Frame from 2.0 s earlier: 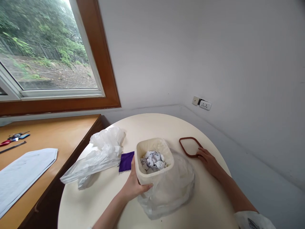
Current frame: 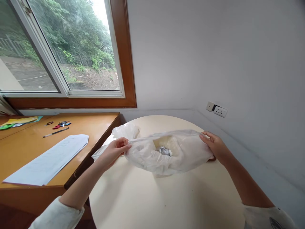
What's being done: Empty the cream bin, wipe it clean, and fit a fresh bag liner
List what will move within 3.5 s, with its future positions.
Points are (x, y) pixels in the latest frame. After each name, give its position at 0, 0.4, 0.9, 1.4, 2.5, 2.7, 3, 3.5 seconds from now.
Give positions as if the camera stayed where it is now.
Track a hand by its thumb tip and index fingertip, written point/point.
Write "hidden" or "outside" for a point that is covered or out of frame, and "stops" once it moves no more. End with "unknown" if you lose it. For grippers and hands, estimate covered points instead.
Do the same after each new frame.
white bag liner with crumpled paper: (167, 153) (164, 148) (164, 138) (165, 137) (163, 131) (165, 130) (159, 127) (163, 123)
left hand: (132, 145)/(128, 147) (120, 141)/(118, 142) (124, 134)/(118, 134) (132, 118)/(129, 117) (169, 109)/(169, 110) (164, 122)/(154, 102) (174, 140)/(173, 131) (164, 124)/(164, 120)
right hand: (200, 135)/(199, 138) (210, 139)/(207, 139) (203, 128)/(201, 130) (196, 119)/(195, 121) (157, 122)/(158, 113) (162, 114)/(162, 111) (147, 118)/(148, 117) unknown

